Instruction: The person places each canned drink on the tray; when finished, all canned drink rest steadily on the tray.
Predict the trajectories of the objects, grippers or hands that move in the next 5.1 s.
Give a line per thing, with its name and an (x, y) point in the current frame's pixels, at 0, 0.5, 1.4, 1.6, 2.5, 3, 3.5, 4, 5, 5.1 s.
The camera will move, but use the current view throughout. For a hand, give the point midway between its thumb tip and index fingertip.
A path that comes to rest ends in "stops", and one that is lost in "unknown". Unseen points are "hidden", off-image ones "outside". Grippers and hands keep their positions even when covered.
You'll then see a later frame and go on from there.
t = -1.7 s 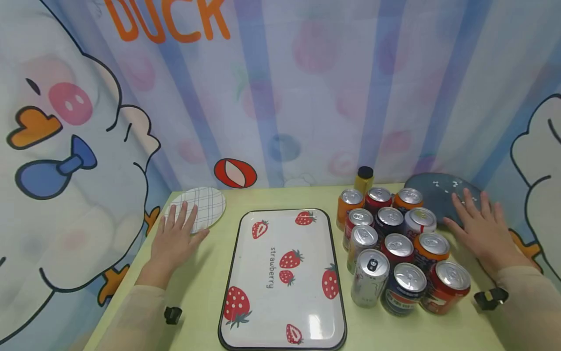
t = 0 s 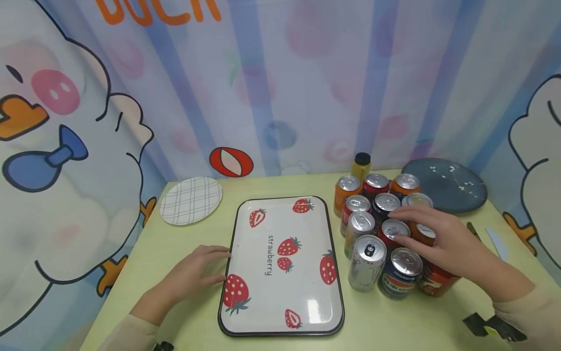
tall silver Monster can: (366, 263) (366, 263) (362, 262) (350, 256) (285, 222) (262, 202) (257, 200) stops
right hand: (384, 225) (364, 242) (357, 247) (347, 243) (282, 205) (260, 189) (255, 185) (263, 191) (328, 242) (338, 243)

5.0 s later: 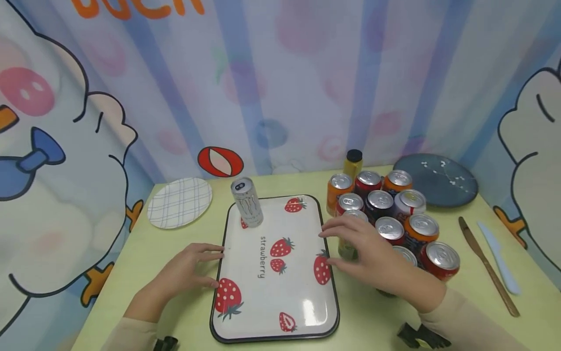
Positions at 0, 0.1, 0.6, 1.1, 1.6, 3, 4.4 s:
blue Pepsi can: (402, 259) (402, 259) (402, 259) (394, 272) (397, 276) (288, 218) (276, 206)
right hand: (321, 243) (331, 243) (378, 248) (389, 259) (391, 264) (286, 211) (280, 203)

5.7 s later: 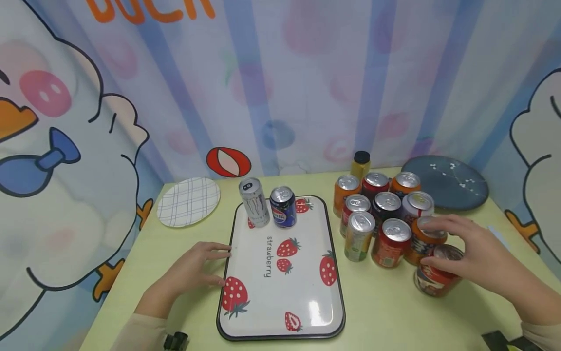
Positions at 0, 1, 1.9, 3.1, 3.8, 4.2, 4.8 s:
red cola can: (437, 272) (439, 274) (342, 245) (308, 211) (307, 210) (306, 205) (306, 205)
right hand: (409, 240) (428, 263) (343, 233) (304, 199) (309, 198) (328, 207) (351, 220)

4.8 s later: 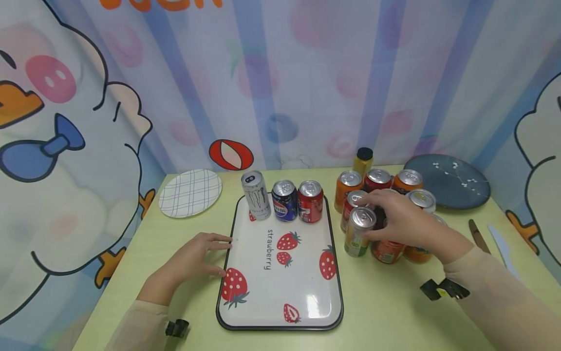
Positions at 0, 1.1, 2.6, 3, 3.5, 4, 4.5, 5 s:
slim silver, yellow and green can: (359, 232) (285, 225) (258, 220) stops
red Coca-Cola can: (387, 249) (387, 249) (387, 249) (387, 249) (387, 249) (392, 237) (389, 240) (346, 230)
right hand: (352, 216) (282, 212) (277, 213) (324, 213) (366, 219) (381, 226) (380, 229) (342, 222)

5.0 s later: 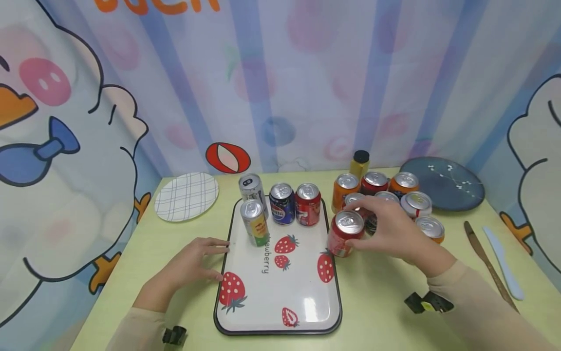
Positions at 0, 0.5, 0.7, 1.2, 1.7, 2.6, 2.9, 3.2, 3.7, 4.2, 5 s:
red Coca-Cola can: (345, 233) (295, 228) (289, 227) (283, 228) stops
orange Fanta can: (428, 231) (428, 231) (428, 231) (428, 231) (428, 231) (428, 231) (421, 238) (421, 240) (394, 244) (336, 232) (312, 226)
right hand: (340, 224) (293, 219) (285, 217) (279, 216) (297, 222) (405, 219) (410, 225) (410, 227) (384, 231) (332, 222) (306, 215)

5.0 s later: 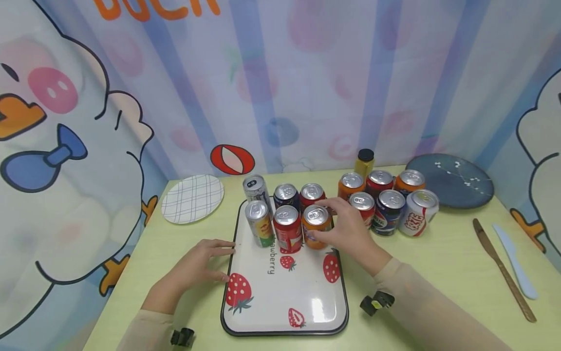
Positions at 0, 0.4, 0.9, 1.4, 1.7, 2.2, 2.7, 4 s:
white Diet Coke can: (418, 213) (418, 213) (418, 213) (418, 213) (418, 213) (410, 232) (349, 246) (259, 255)
right hand: (310, 216) (320, 216) (385, 207) (414, 199) (413, 202) (405, 219) (347, 235) (258, 243)

